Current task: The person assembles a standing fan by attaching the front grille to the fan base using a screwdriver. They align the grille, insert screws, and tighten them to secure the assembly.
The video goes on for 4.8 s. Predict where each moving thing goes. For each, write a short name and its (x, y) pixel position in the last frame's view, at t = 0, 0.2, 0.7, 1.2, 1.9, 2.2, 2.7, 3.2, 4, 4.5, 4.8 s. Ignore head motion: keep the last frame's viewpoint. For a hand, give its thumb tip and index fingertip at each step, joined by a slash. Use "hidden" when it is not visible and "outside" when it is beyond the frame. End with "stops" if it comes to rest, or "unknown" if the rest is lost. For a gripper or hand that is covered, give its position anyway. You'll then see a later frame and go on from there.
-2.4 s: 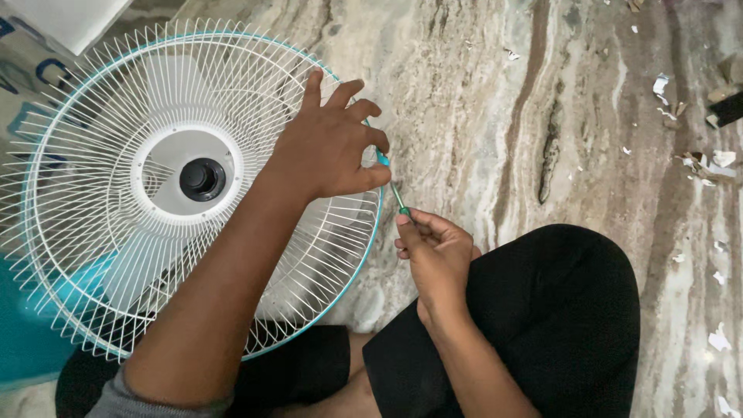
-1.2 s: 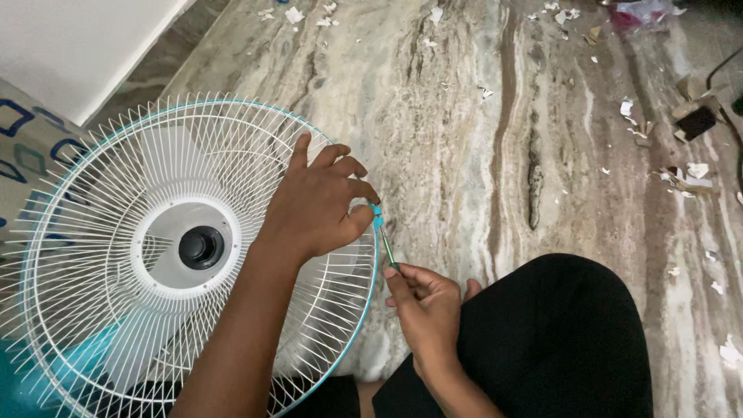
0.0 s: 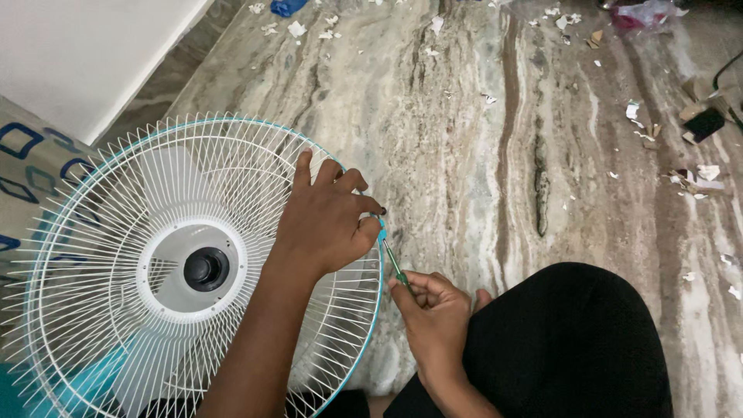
teal fan with white wire grille: (206, 269) (207, 267) (208, 268) (210, 267) (207, 270) (209, 268) (209, 269) (207, 271) (205, 272) (193, 274) (155, 253)
green-handled screwdriver: (401, 276) (396, 266) (401, 280) (394, 290) (395, 280) (402, 275) (397, 277) (401, 279) (398, 280) (405, 289) (389, 252)
left hand: (369, 221)/(375, 216) (371, 223)/(376, 216) (373, 223)/(377, 216) (371, 222)/(376, 216) (370, 222)/(375, 217) (371, 223)/(376, 216) (368, 220)/(374, 217) (366, 223)/(373, 218) (366, 224)/(372, 220) (355, 218)/(376, 193) (263, 206)/(203, 136)
right hand: (393, 284)/(394, 275) (396, 271)/(387, 275) (385, 279)/(388, 261) (402, 288)/(390, 303) (386, 288)/(382, 283) (395, 277)/(394, 281) (393, 281)/(389, 273) (387, 284)/(397, 269) (386, 286)/(393, 261) (393, 300)/(387, 292) (358, 266)/(375, 254)

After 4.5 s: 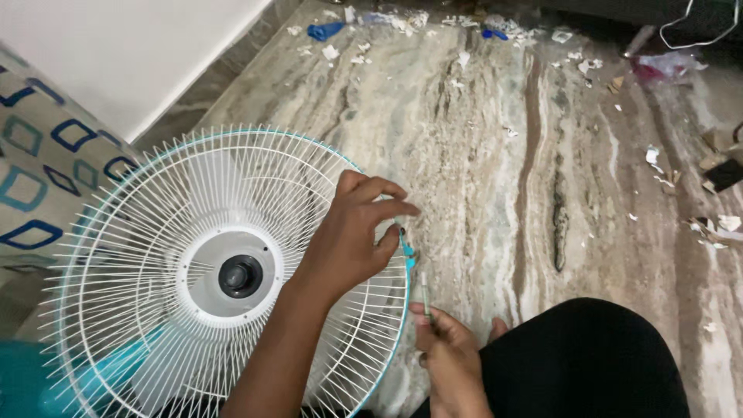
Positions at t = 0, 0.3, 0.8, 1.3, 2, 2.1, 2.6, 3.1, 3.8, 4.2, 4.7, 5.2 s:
teal fan with white wire grille: (240, 276) (205, 253) (207, 242) (215, 248) (215, 248) (214, 251) (217, 250) (219, 256) (227, 257) (227, 268) (233, 263) (235, 265)
green-handled screwdriver: (427, 309) (420, 271) (384, 211) (394, 229) (410, 262) (409, 267) (405, 305) (400, 297) (429, 270) (422, 278) (415, 281) (416, 282)
left hand: (394, 236)/(416, 213) (309, 218)/(263, 148) (110, 265)/(7, 256) (49, 290)/(79, 276) (50, 297)/(81, 287) (46, 301)/(80, 289) (67, 314)/(82, 304) (318, 267)/(292, 213) (397, 268)/(395, 215) (394, 270)/(391, 224) (399, 272)/(396, 230) (399, 271)/(397, 228)
right hand: (415, 319)/(409, 311) (390, 282)/(406, 272) (330, 231)/(371, 212) (338, 245)/(382, 236) (356, 260)/(391, 256) (355, 263)/(391, 259) (350, 301)/(382, 293) (348, 304)/(381, 296) (424, 287)/(428, 270) (418, 294)/(424, 282) (412, 297)/(416, 288) (412, 296)/(416, 286)

